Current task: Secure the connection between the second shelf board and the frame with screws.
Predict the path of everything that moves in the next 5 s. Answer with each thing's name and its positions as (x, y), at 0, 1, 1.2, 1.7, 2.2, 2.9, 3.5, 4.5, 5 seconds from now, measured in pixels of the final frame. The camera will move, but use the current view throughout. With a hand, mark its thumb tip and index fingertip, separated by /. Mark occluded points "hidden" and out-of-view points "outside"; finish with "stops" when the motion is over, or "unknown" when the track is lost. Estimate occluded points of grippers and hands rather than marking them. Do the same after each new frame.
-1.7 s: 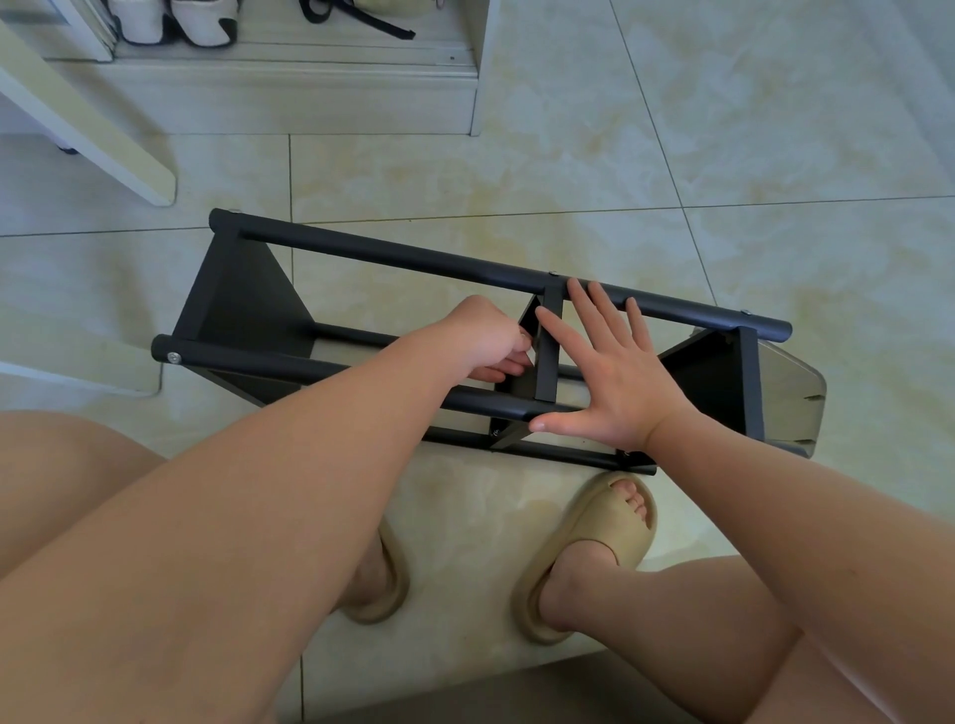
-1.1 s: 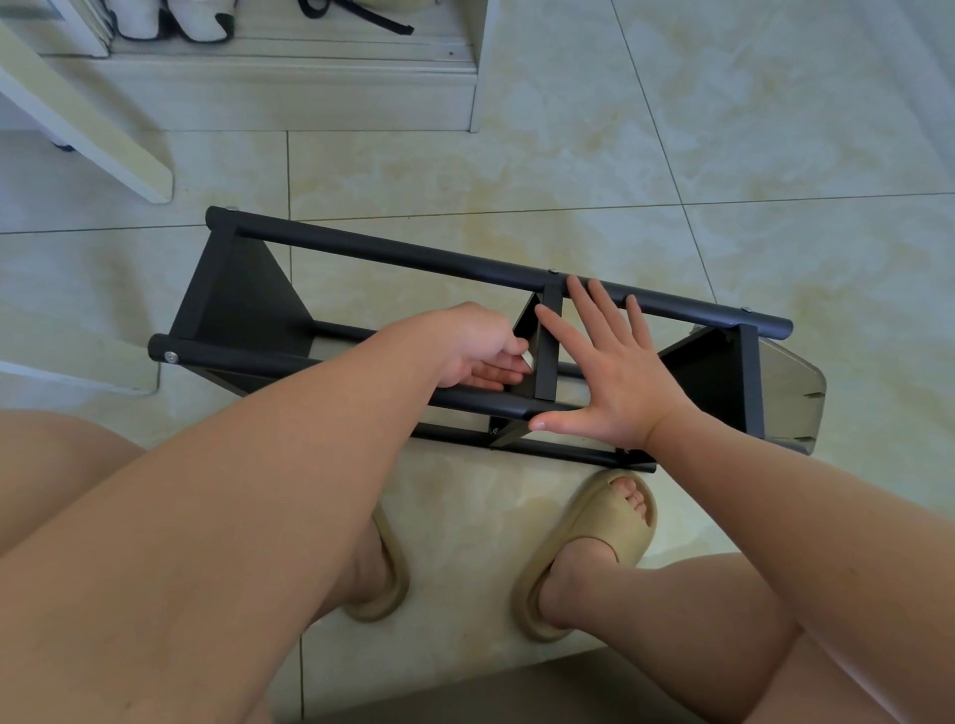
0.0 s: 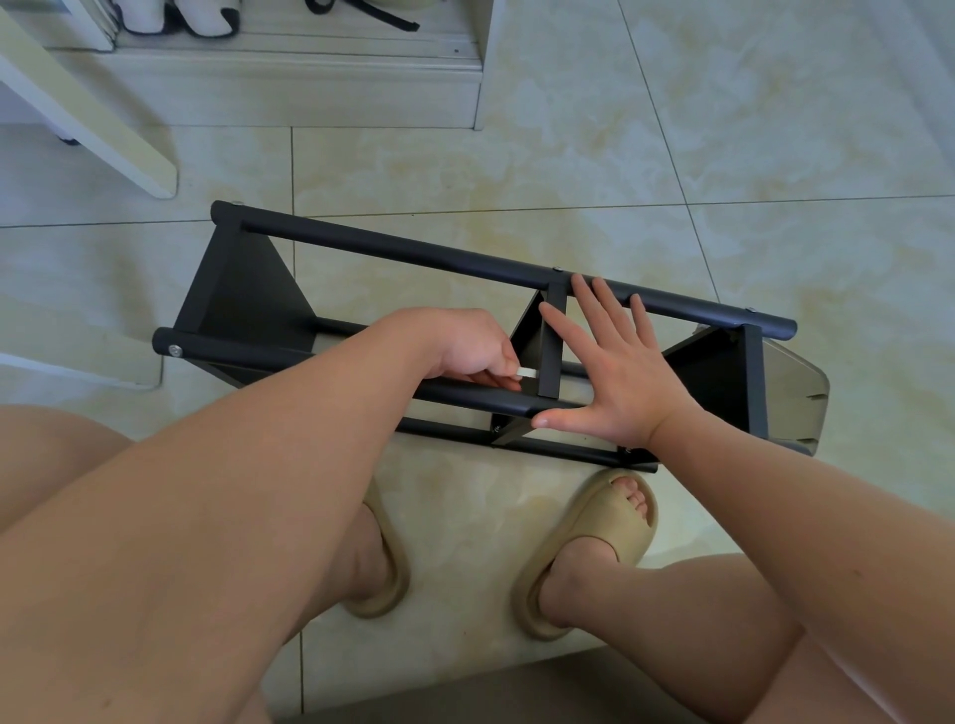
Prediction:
small silver wrench: (524, 372) (526, 366) (531, 361) (532, 340) (528, 356) (525, 364) (526, 373) (527, 365) (532, 346)
left hand: (508, 370)/(518, 383) (514, 359)/(527, 363) (528, 348)/(528, 354) (528, 326)/(528, 330) (530, 346)/(526, 354) (517, 354)/(523, 364) (515, 374)/(521, 389) (514, 358)/(522, 363) (531, 336)/(530, 333)

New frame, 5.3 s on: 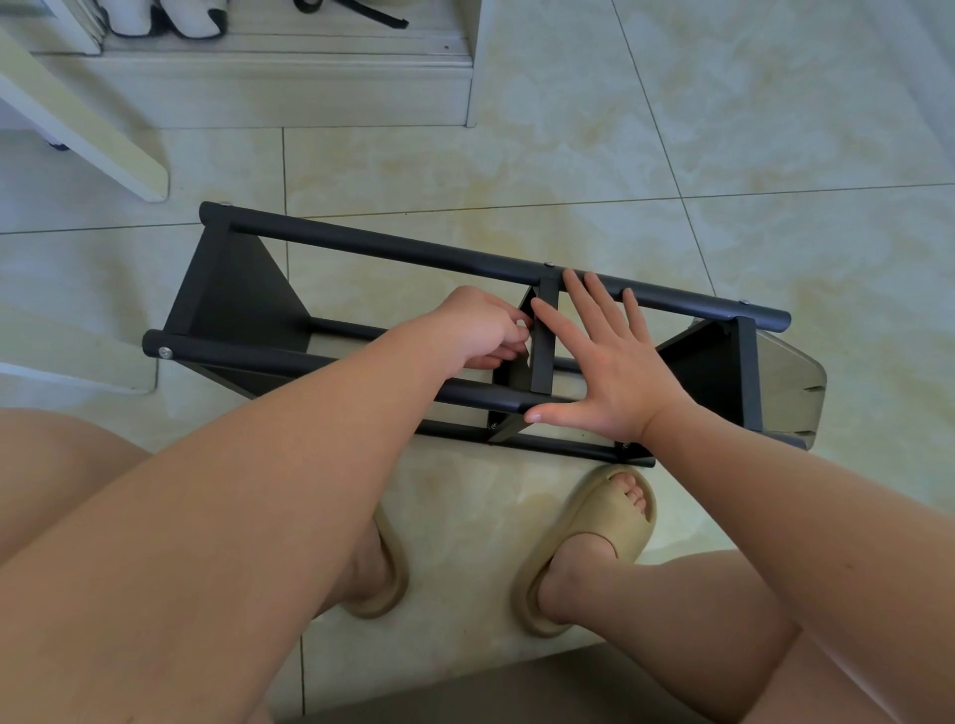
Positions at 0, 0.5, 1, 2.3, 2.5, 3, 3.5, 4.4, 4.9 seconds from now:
black three-tier shelf rack: (512, 337) (513, 337) (513, 337) (513, 338) (512, 344) (522, 355) (500, 316) (464, 239) (463, 238)
small silver wrench: (525, 337) (522, 345) (522, 355) (516, 377) (505, 377) (507, 235) (479, 215) (452, 270) (441, 293)
left hand: (524, 329)/(529, 321) (519, 337)/(516, 343) (518, 345)/(516, 355) (503, 379)/(511, 387) (483, 376)/(477, 382) (476, 224)/(465, 245) (452, 211)/(453, 226) (404, 268)/(415, 264) (420, 288)/(423, 297)
right hand: (523, 409)/(538, 298) (522, 408)/(536, 298) (521, 410)/(537, 299) (523, 409)/(536, 299) (522, 418)/(534, 301) (593, 295)/(585, 283) (560, 250)/(568, 253) (505, 313)/(508, 303) (484, 340)/(489, 260)

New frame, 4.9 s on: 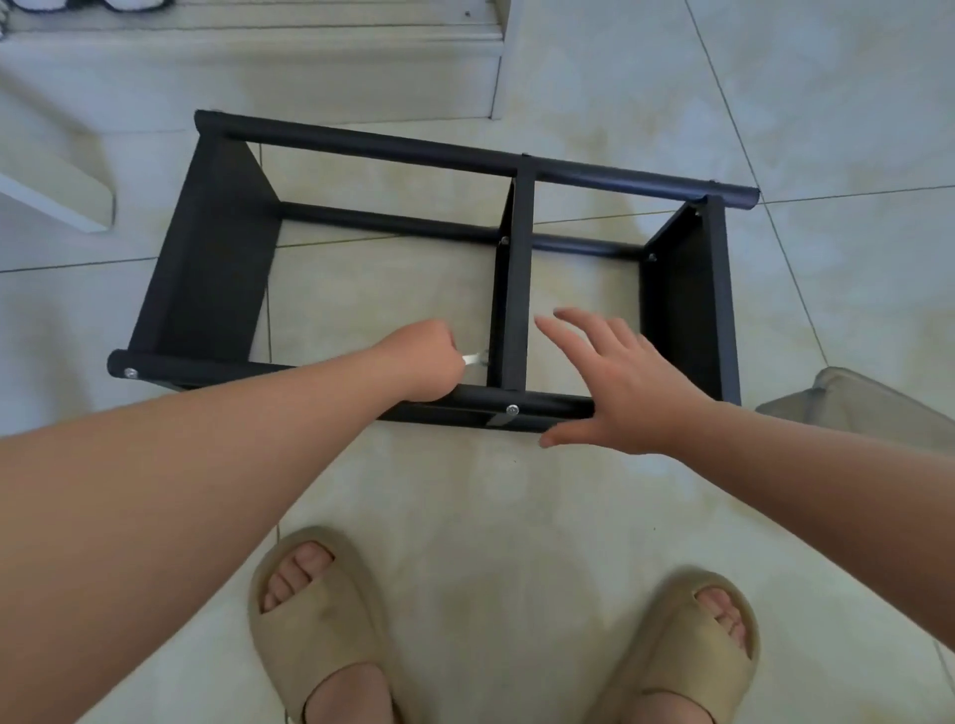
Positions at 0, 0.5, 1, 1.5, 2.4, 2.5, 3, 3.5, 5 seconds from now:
black three-tier shelf rack: (504, 291) (484, 307) stops
small silver wrench: (472, 360) (467, 409) (484, 381) (488, 364) (484, 367) (484, 370) (481, 381) (479, 391) (486, 358)
left hand: (442, 356)/(446, 364) (447, 402)/(448, 414) (476, 378)/(481, 379) (492, 357)/(492, 359) (488, 361)/(486, 373) (485, 364)/(483, 374) (472, 380)/(479, 385) (468, 394)/(477, 401) (488, 358)/(488, 352)
right hand: (538, 442)/(540, 318) (477, 446)/(485, 307) stops

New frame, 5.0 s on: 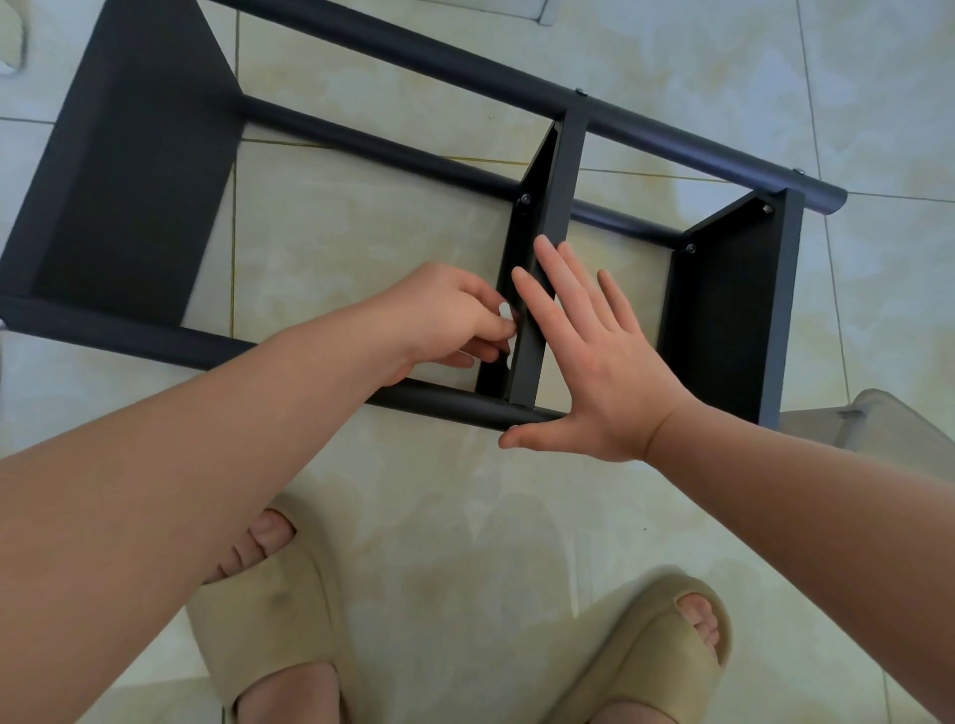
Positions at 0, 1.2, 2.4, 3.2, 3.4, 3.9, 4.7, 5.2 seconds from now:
small silver wrench: (509, 328) (504, 341) (491, 369) (498, 358) (499, 350) (509, 324) (511, 337) (502, 345)
left hand: (512, 328)/(512, 321) (507, 331)/(508, 345) (471, 369)/(480, 382) (493, 346)/(501, 348) (513, 334)/(514, 344) (517, 325)/(516, 314) (514, 321)/(508, 335) (502, 329)/(502, 342)

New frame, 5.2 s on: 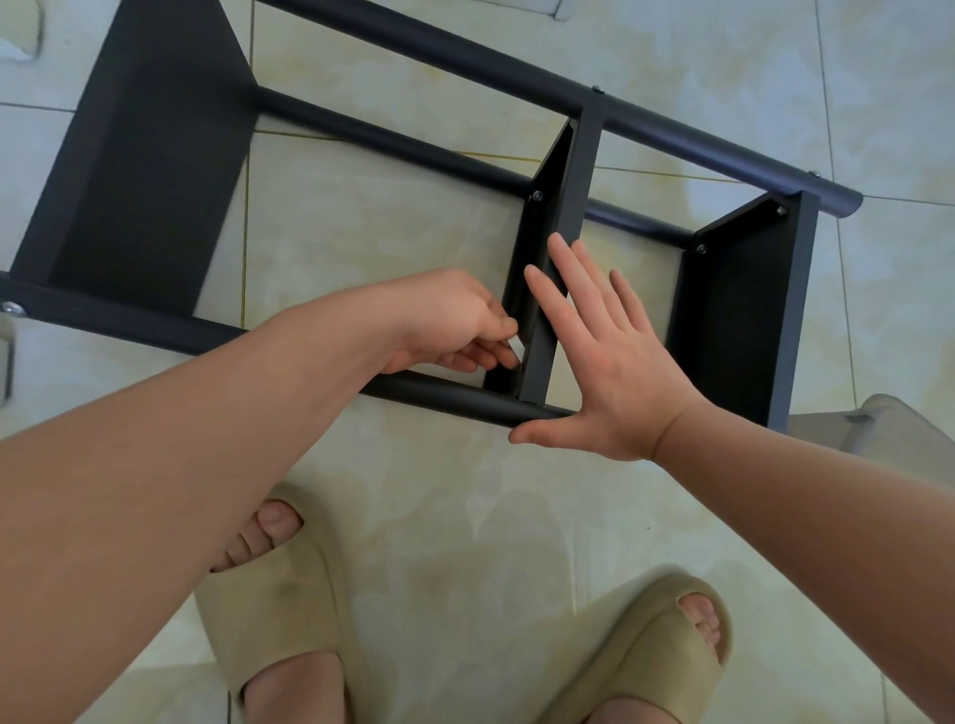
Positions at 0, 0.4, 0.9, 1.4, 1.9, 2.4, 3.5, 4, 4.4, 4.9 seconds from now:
small silver wrench: (513, 342) (505, 355) (500, 366) (497, 366) (516, 348) (519, 332) (513, 341) (507, 357) (503, 367) (496, 372)
left hand: (514, 326)/(513, 339) (494, 343)/(497, 357) (480, 365)/(486, 379) (487, 371)/(496, 364) (522, 336)/(517, 333) (527, 324)/(521, 321) (514, 334)/(515, 344) (495, 349)/(499, 355) (484, 367)/(491, 379) (487, 373)/(494, 371)

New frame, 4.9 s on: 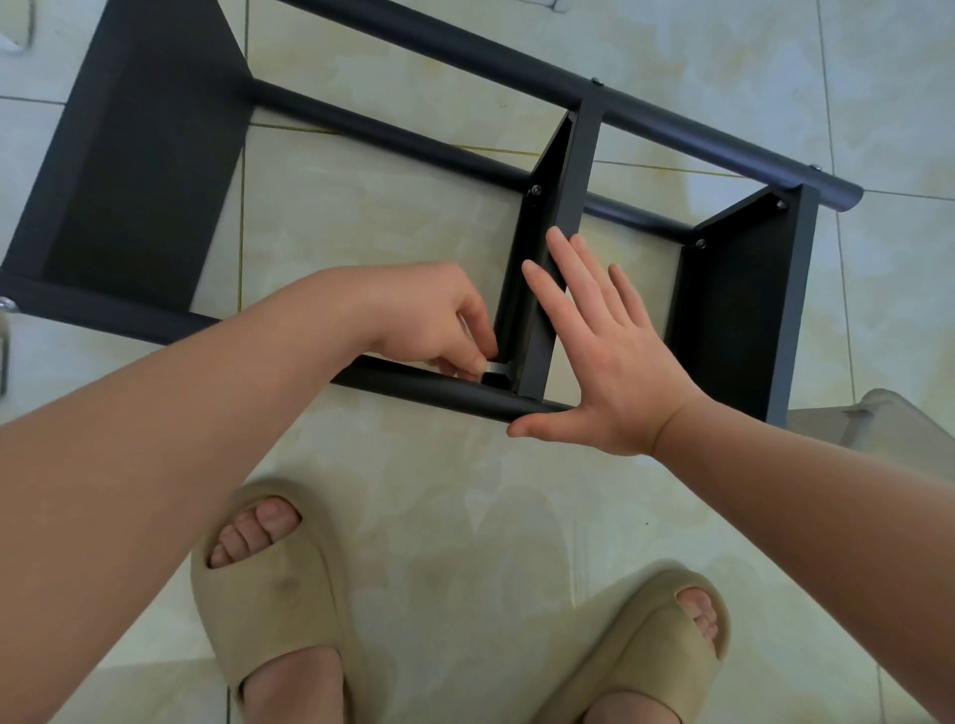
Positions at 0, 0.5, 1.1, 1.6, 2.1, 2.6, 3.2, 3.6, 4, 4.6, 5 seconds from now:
small silver wrench: (494, 367) (515, 338) (517, 315) (518, 328) (512, 338) (509, 348) (505, 361) (503, 371) (476, 344) (911, 464) outside
left hand: (485, 368)/(492, 366) (520, 325)/(517, 332) (521, 304)/(523, 307) (526, 315)/(519, 332) (512, 323)/(516, 341) (498, 339)/(507, 355) (492, 359)/(501, 375) (492, 373)/(492, 388) (460, 338)/(467, 354) (893, 445)/(842, 458) (929, 479)/(938, 505)
right hand: (498, 419)/(530, 259) (497, 420)/(530, 261) (495, 419)/(530, 261) (497, 419)/(532, 261) (497, 420)/(529, 262) (497, 417)/(529, 262) (496, 418)/(531, 261) (498, 419)/(530, 263) (511, 428)/(529, 259) outside outside

